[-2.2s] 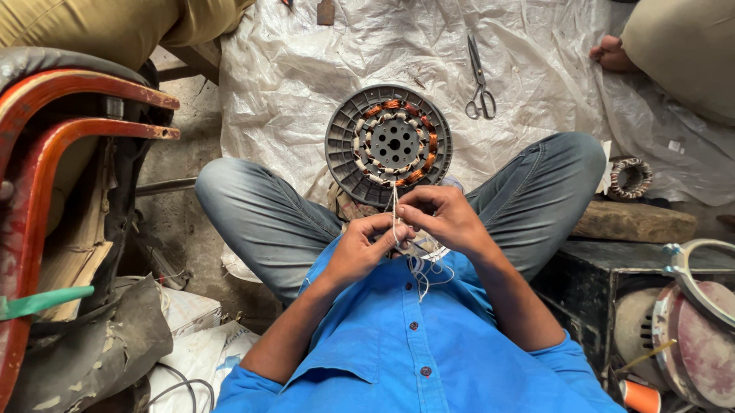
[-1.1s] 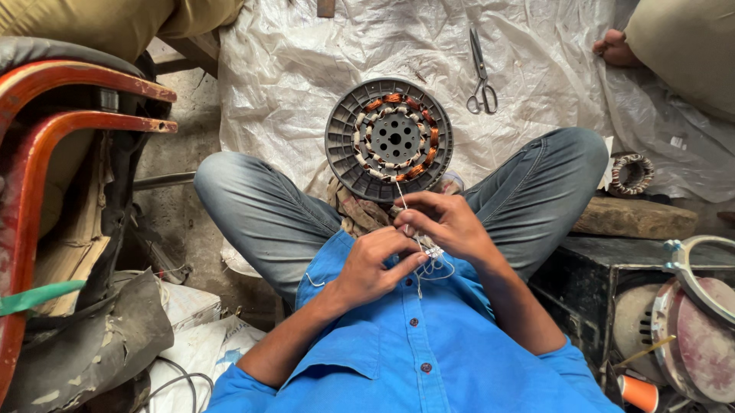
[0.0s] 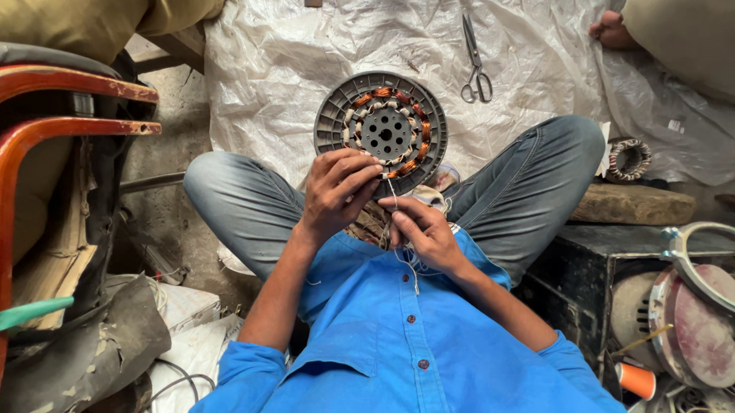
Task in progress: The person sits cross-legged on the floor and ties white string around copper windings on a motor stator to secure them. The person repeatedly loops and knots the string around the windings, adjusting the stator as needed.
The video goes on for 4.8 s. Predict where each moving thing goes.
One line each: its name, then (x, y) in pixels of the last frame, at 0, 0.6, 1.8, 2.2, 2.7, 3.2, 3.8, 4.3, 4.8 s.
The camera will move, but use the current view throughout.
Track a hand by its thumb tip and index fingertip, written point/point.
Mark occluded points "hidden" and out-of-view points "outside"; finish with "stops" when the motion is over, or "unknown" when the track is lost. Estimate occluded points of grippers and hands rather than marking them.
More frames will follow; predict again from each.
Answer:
white string: (400, 224) (399, 222) (421, 243) (417, 239) (371, 189) (379, 219) (394, 224) (390, 206) (359, 179)
left hand: (379, 182)/(380, 167) (375, 184)/(385, 172) (393, 248)/(388, 237) (385, 244)/(374, 213) (258, 194)/(265, 191) (338, 222)/(340, 221) (383, 235)/(390, 215) (380, 232)/(374, 192) (198, 162)/(172, 149)
right hand: (397, 218)/(382, 205) (396, 220)/(381, 212) (463, 225)/(455, 222) (446, 232)/(444, 224) (471, 190)/(475, 183) (422, 220)/(425, 211) (407, 228)/(411, 218) (408, 228)/(411, 219) (442, 197)/(441, 188)

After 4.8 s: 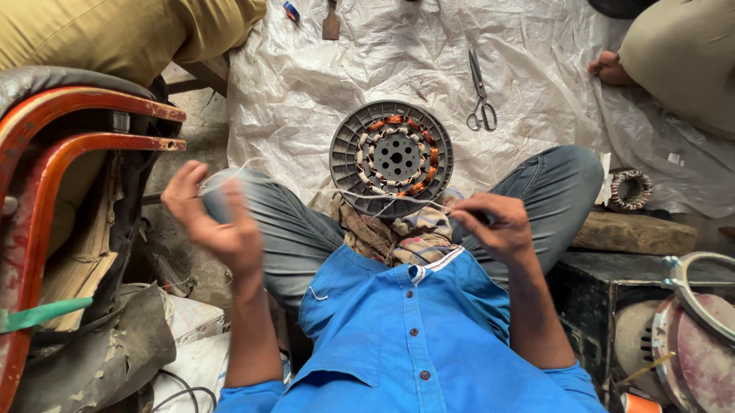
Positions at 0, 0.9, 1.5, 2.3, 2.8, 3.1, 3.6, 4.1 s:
white string: (373, 197) (430, 249) (396, 212) (393, 208) stops
left hand: (228, 176)/(206, 164) (420, 310)/(418, 301) (386, 244)/(383, 216) (402, 228)/(399, 221) (389, 214)/(388, 212) (401, 211)/(398, 213) (396, 213)/(390, 213) (395, 213)/(390, 211)
right hand: (450, 218)/(449, 209) (451, 199)/(452, 186) (432, 224)/(419, 216) (417, 227)/(416, 213) (424, 223)/(426, 211) (428, 203)/(443, 201) (423, 185)/(435, 184) (415, 166)/(423, 161)

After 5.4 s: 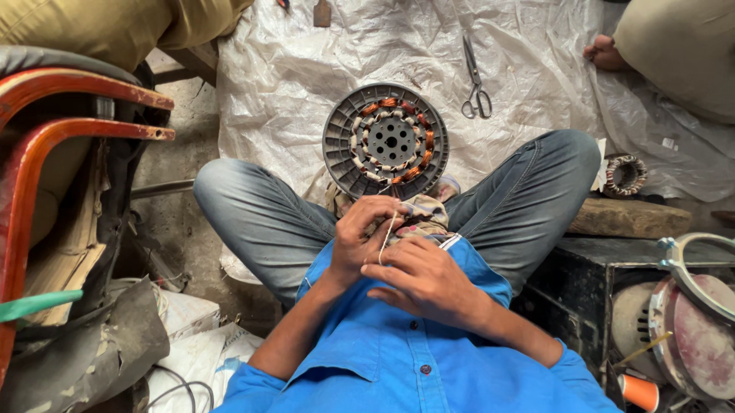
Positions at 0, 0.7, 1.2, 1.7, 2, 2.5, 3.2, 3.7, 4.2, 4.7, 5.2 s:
white string: (388, 233) (371, 215) (391, 217) (371, 213) (381, 213) (379, 215) (409, 227) (427, 248) (425, 247) (431, 235) (423, 227)
left hand: (401, 220)/(393, 211) (394, 249)/(396, 247) (411, 229)/(421, 220) (394, 238)/(402, 233) (396, 231)/(414, 223) (400, 237)/(410, 236) (447, 313)/(461, 307) (423, 259)/(425, 235) (466, 353)/(492, 351) (453, 269)/(450, 256) (444, 325)/(455, 309)
right hand: (376, 299)/(369, 271) (408, 235)/(397, 220) (449, 236)/(434, 229) (408, 216)/(401, 206) (432, 236)/(426, 230) (407, 217)/(401, 208) (432, 209)/(426, 217) (463, 294)/(449, 292) (403, 210)/(398, 210) (517, 317)/(490, 297) (430, 245)/(419, 239)

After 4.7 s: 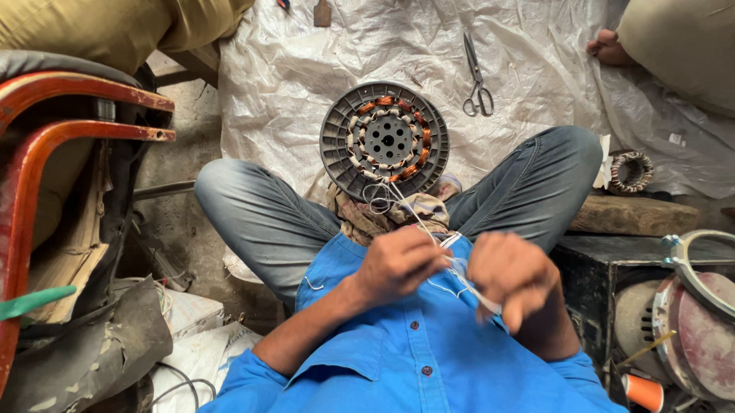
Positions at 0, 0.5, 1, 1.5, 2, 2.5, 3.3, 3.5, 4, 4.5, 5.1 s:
white string: (427, 234) (419, 226) (427, 251) (422, 245) (435, 226) (429, 229) (395, 246) (402, 243) (408, 229) (400, 231) (442, 240)
left hand: (450, 267)/(447, 255) (441, 323)/(451, 308) (445, 330)/(444, 321) (398, 240)/(401, 222) (423, 285)/(424, 274) (388, 185)/(386, 175) (381, 191)/(391, 176) (377, 190)/(388, 176) (381, 187)/(388, 173) (370, 182)/(384, 169) (396, 283)/(387, 266)
right hand: (511, 316)/(486, 296) (427, 243)/(417, 238) (428, 197)/(423, 212) (409, 208)/(402, 207) (437, 212)/(437, 214) (438, 223)/(436, 220) (405, 280)/(404, 274) (416, 283)/(415, 278) (421, 254)/(416, 258) (397, 261)/(403, 262) (489, 174)/(497, 172)

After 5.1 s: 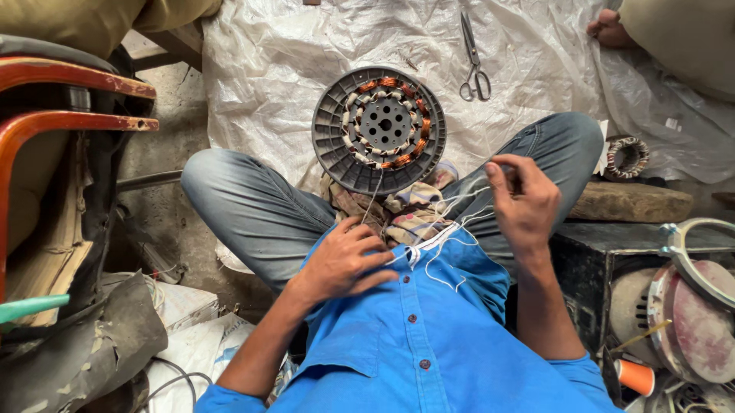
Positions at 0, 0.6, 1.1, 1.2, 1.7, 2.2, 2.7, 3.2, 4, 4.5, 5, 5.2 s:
white string: (442, 235) (477, 247) (406, 238) (409, 240) (424, 249) (422, 250) (422, 252) stops
left hand: (395, 279)/(385, 262) (340, 218)/(334, 209) (385, 210)/(382, 202) (385, 205)/(381, 195) (384, 185)/(365, 181) (377, 182)/(369, 179) (377, 183)/(369, 180) (371, 178)/(364, 176) stops
right hand: (490, 166)/(498, 164) (500, 154)/(498, 153) (402, 214)/(399, 204) (405, 206)/(405, 195) (411, 156)/(420, 154) (404, 150)/(413, 149) (408, 145)/(414, 145) (401, 137)/(406, 135) (405, 143)/(414, 144) (399, 149)/(410, 151) stops

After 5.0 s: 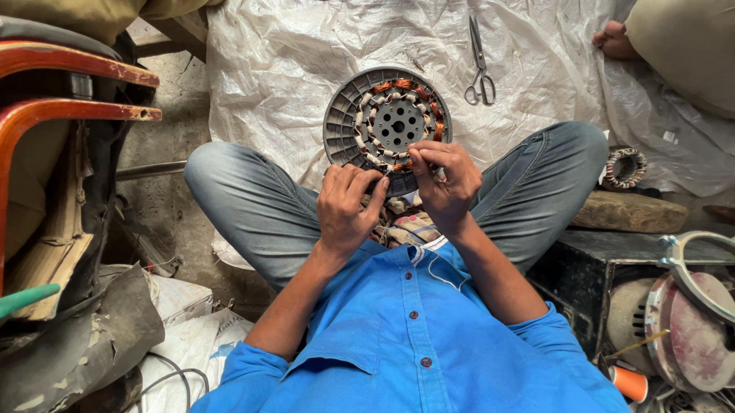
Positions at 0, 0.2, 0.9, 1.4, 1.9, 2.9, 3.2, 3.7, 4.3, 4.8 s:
white string: (432, 259) (432, 260) (430, 257) (433, 261) (432, 264) (410, 229) (407, 218) (409, 225) (405, 214) (413, 220)
left hand: (386, 180)/(378, 178) (386, 180)/(378, 178) (387, 179)/(377, 166) (390, 177)/(388, 166) (393, 184)/(398, 173) (437, 292)/(443, 286) (415, 239)/(423, 234) (439, 279)/(442, 283) (426, 228)/(437, 235) (429, 271)/(442, 234)
right hand: (411, 151)/(424, 155) (414, 151)/(429, 154) (409, 144)/(413, 144) (419, 154)/(418, 145) (412, 156)/(412, 143) (416, 218)/(412, 206) (442, 261)/(444, 258) (436, 188)/(421, 185) (472, 241)/(465, 245) (445, 266)/(438, 262)

